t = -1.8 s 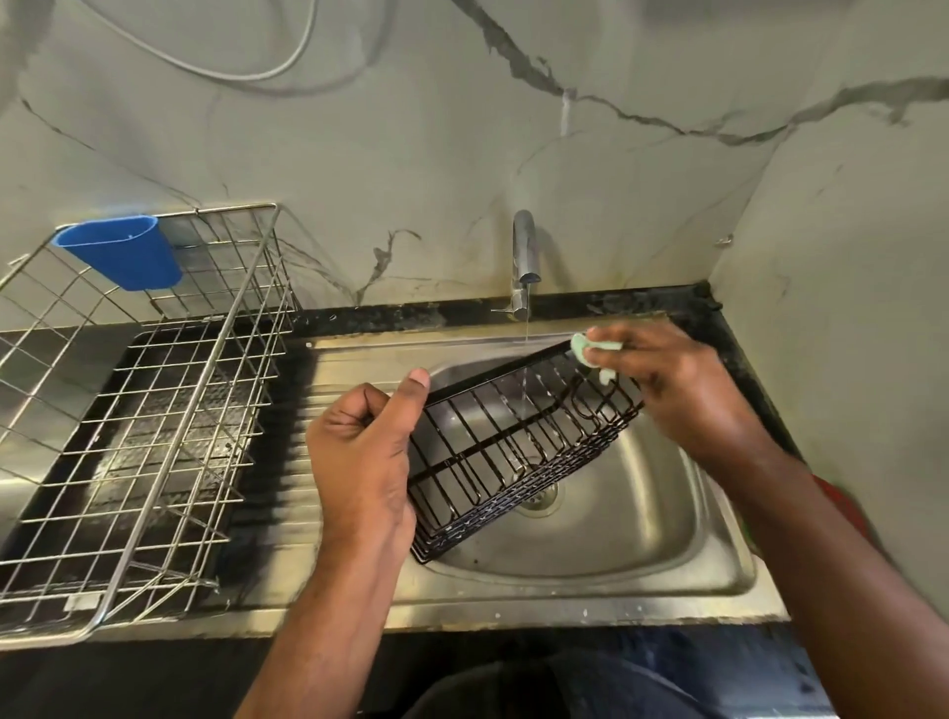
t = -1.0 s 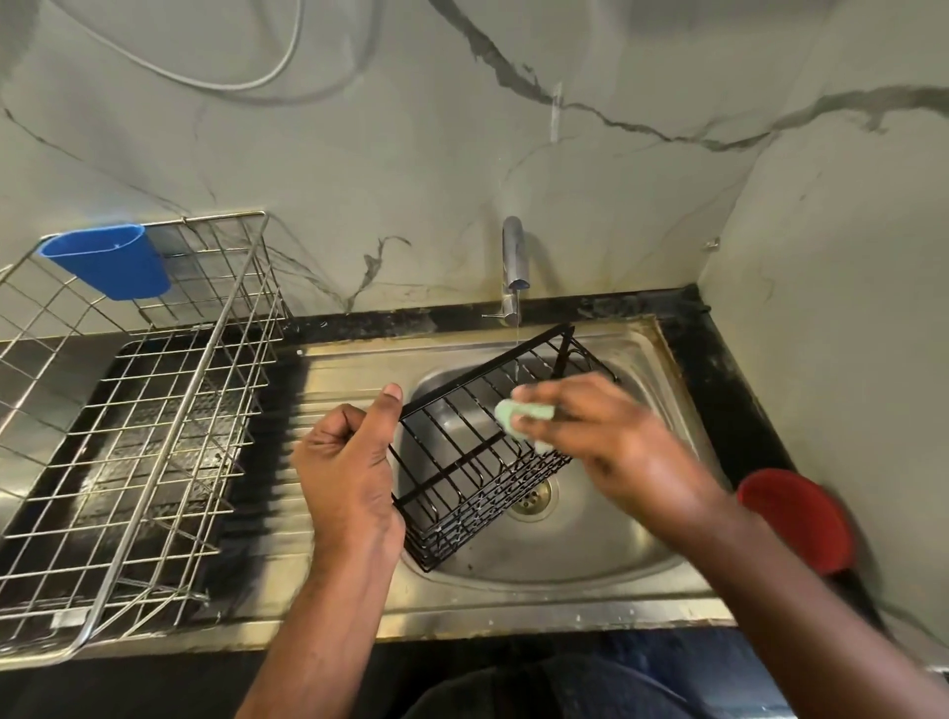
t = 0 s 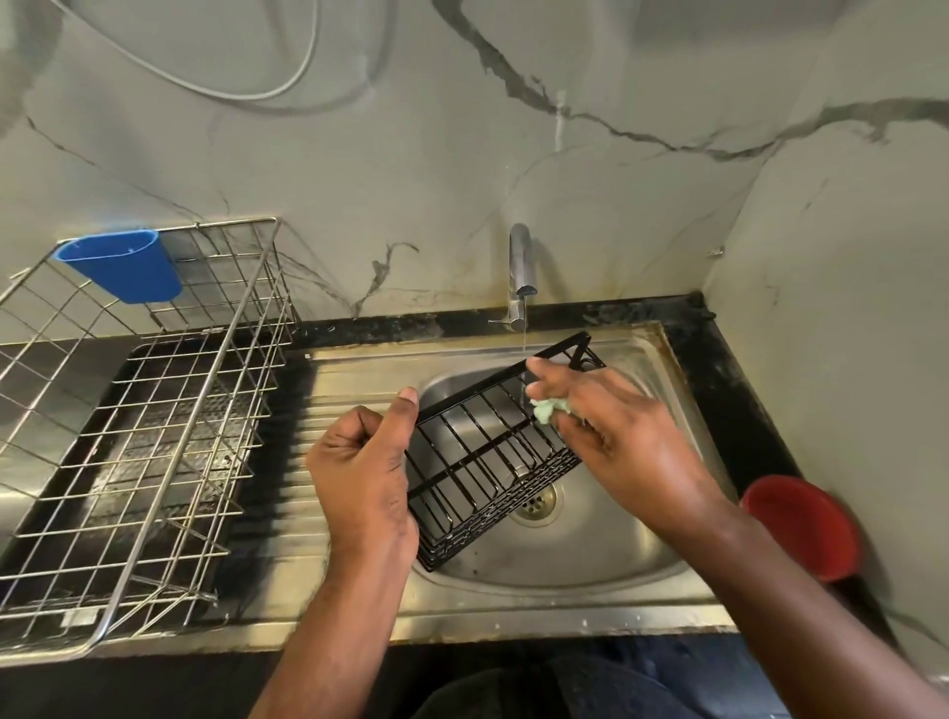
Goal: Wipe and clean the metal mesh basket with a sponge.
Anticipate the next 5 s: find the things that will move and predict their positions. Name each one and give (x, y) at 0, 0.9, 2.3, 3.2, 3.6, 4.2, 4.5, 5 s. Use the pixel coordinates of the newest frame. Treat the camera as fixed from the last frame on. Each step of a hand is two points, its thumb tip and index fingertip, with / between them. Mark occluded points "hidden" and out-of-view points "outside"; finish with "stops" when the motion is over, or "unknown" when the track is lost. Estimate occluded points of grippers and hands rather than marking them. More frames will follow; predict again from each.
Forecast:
black wire mesh basket: (494, 451) (505, 445) (511, 469) (533, 454) (537, 441) (539, 447) (539, 441) (550, 452)
small pale green sponge: (550, 409) (622, 363) (550, 397) (509, 386) (564, 386) (551, 388) (598, 364) (605, 363)
left hand: (409, 397)/(393, 453) (406, 399)/(391, 454) (512, 366)/(515, 409) (491, 371)/(503, 383) (486, 371)/(493, 385) (493, 375)/(502, 388) (490, 379)/(500, 392) (503, 389)/(514, 404)
right hand: (561, 420)/(535, 375) (652, 372)/(625, 345) (545, 397)/(540, 409) (537, 426)/(510, 367) (589, 407)/(557, 362) (596, 389)/(555, 361) (639, 378)/(591, 351) (633, 379)/(593, 357)

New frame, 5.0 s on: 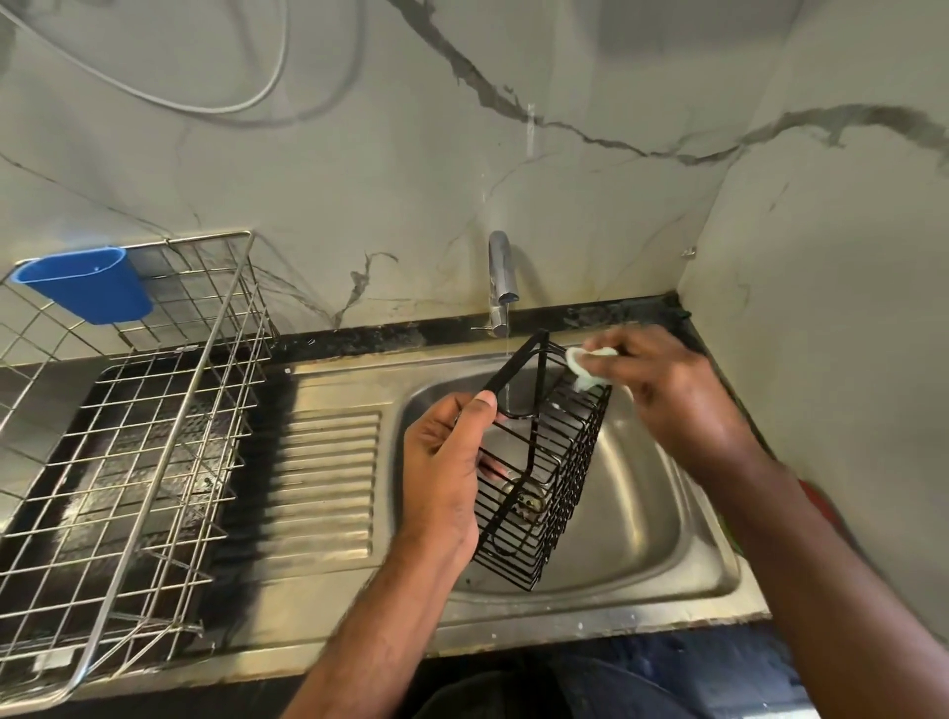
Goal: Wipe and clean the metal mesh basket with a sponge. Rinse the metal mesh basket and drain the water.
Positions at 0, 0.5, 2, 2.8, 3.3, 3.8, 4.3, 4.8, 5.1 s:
black wire mesh basket: (540, 460) (554, 491) (624, 516) (711, 486) (592, 459) (508, 407) (504, 399) (503, 418) (504, 424)
small pale green sponge: (589, 366) (621, 366) (690, 455) (773, 508) stops
left hand: (490, 398)/(501, 413) (524, 412)/(541, 443) (516, 453)/(542, 492) (638, 426)/(665, 460) (528, 406)/(550, 437) (454, 379)/(473, 395) (470, 369)/(480, 397) (493, 378)/(507, 385) (491, 373)/(506, 377)
right hand: (617, 382)/(577, 363) (647, 371)/(612, 347) (712, 465)/(722, 431) (821, 489)/(810, 477) (649, 411)/(647, 440) (558, 370)/(554, 385) (536, 320)/(537, 331) (515, 306)/(496, 313) (514, 323)/(500, 333)

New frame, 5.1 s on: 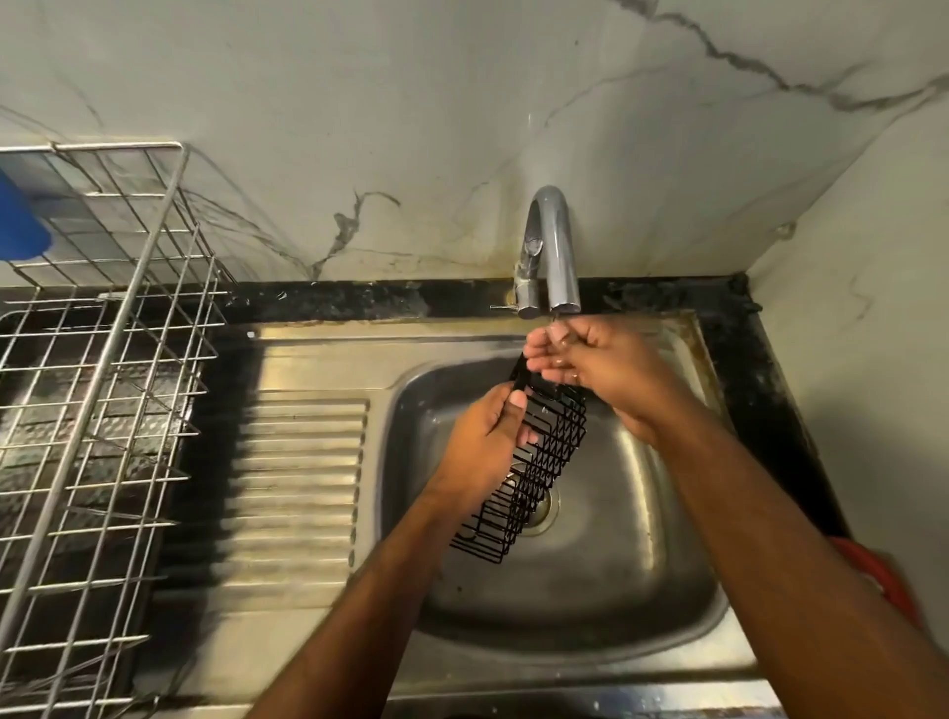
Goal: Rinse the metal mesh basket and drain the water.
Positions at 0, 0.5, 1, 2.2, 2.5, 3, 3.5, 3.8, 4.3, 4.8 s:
black wire mesh basket: (531, 463) (537, 450) (528, 444) (563, 477) (569, 509) (556, 537) (551, 518) (539, 515) (542, 512) (563, 507)
left hand: (520, 393)/(537, 394) (533, 357)/(540, 381) (525, 350)/(535, 373) (501, 377)/(530, 407) (529, 468)/(560, 498) (517, 466)/(548, 483) (517, 462)/(550, 483) (512, 465)/(544, 482) (509, 467)/(540, 484) (525, 460)/(553, 480)
right hand: (559, 329)/(537, 337) (576, 308)/(555, 316) (617, 314)/(574, 326) (590, 409)/(579, 428) (598, 418)/(580, 444) (617, 446)/(561, 458) (620, 441)/(567, 457) (607, 437)/(552, 452) (605, 439)/(548, 453) (626, 448)/(582, 457)

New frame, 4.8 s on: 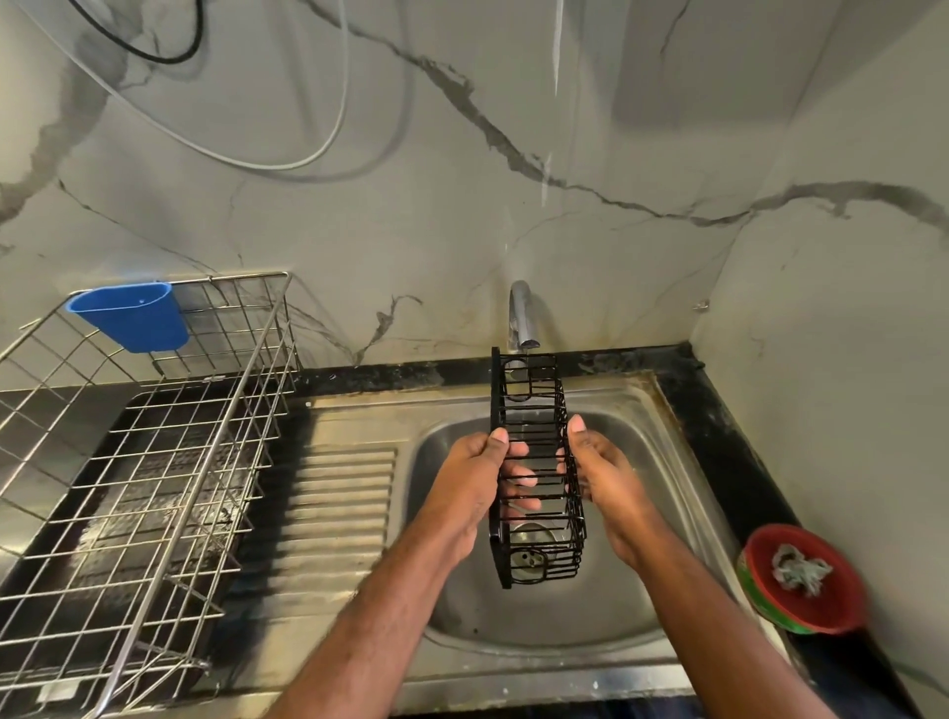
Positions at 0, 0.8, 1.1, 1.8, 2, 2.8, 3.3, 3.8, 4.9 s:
black wire mesh basket: (535, 468) (538, 471) (529, 466) (525, 459) (519, 465) (508, 463) (503, 446) (512, 444) (505, 428)
left hand: (504, 428)/(526, 447) (507, 436)/(524, 445) (498, 436)/(517, 440) (504, 461)/(512, 464) (511, 460)/(505, 455) (481, 409)/(517, 430) (491, 414)/(510, 422) (491, 435)/(510, 434) (494, 435)/(507, 435)
right hand: (572, 421)/(550, 441) (573, 431)/(569, 441) (564, 428)/(557, 438) (551, 446)/(548, 433) (542, 454)/(545, 435) (540, 427)/(529, 419) (521, 440)/(522, 431) (543, 445)/(537, 426) (547, 431)/(538, 412)

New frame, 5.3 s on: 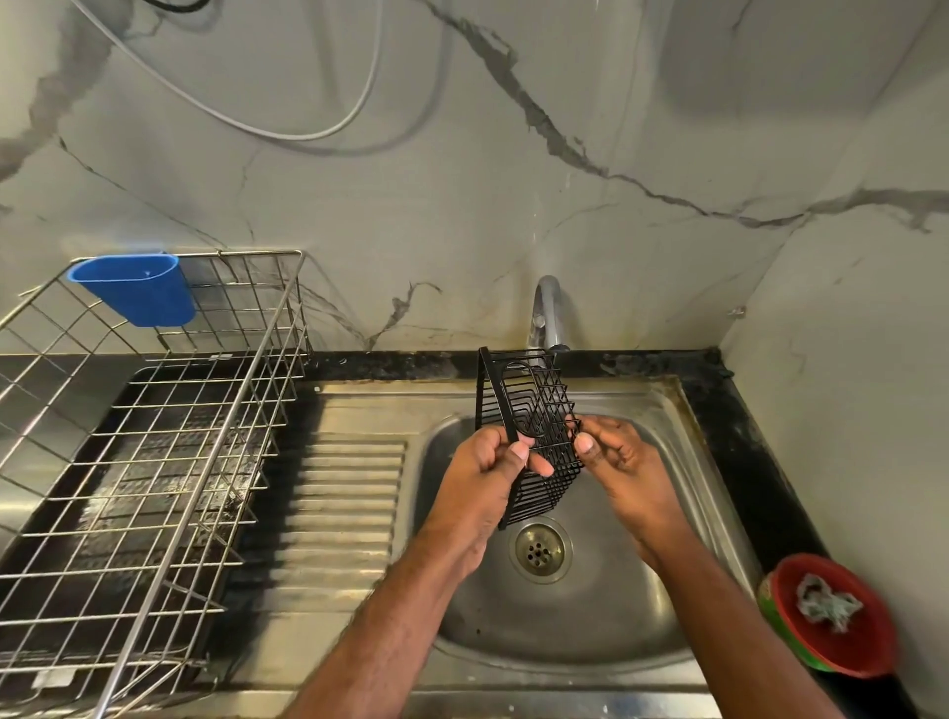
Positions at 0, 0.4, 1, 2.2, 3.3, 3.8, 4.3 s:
black wire mesh basket: (529, 434) (534, 433) (536, 435) (547, 435) (552, 436) (545, 454) (534, 452)
left hand: (521, 446)/(534, 445) (530, 447)/(541, 443) (540, 431)/(548, 437) (493, 407)/(493, 386) (492, 401)/(491, 390) (490, 429)/(482, 418) (479, 417)/(471, 413)
right hand: (575, 440)/(565, 416) (580, 437)/(573, 412) (566, 449)/(590, 394) (578, 465)/(597, 377) (608, 413)/(592, 377) (613, 428)/(619, 372) (593, 414)/(599, 366)

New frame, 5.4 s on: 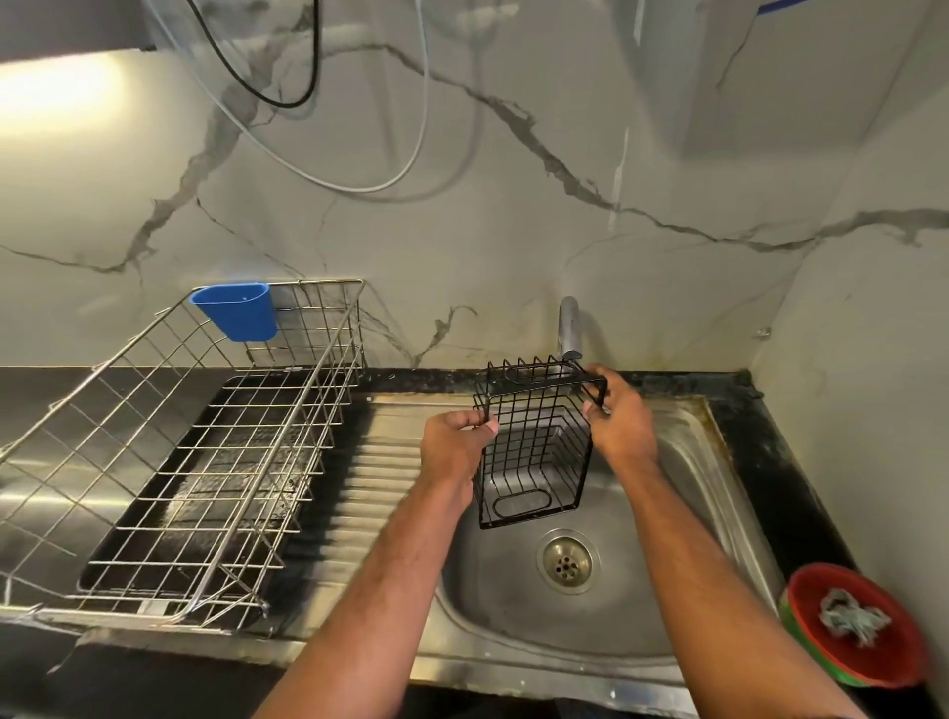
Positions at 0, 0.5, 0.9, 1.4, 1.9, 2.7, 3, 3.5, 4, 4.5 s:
black wire mesh basket: (535, 439) (536, 434) (536, 433) (534, 424) (537, 426) (559, 452) (575, 444) (589, 421) (578, 420) (580, 455)
left hand: (500, 425)/(489, 416) (510, 455)/(500, 443) (523, 460)/(509, 448) (541, 463)/(529, 459) (547, 480)/(529, 477) (519, 450)/(514, 450) (518, 445)/(518, 446) (539, 438)/(540, 432) (505, 424)/(531, 429) (551, 458)/(547, 456)
right hand: (589, 404)/(596, 365) (584, 398)/(587, 368) (592, 395)/(588, 368) (573, 381)/(570, 358) (581, 387)/(576, 363) (608, 411)/(608, 396) (616, 417)/(621, 400) (637, 431)/(649, 409) (639, 442)/(640, 422) (661, 458)/(648, 442)

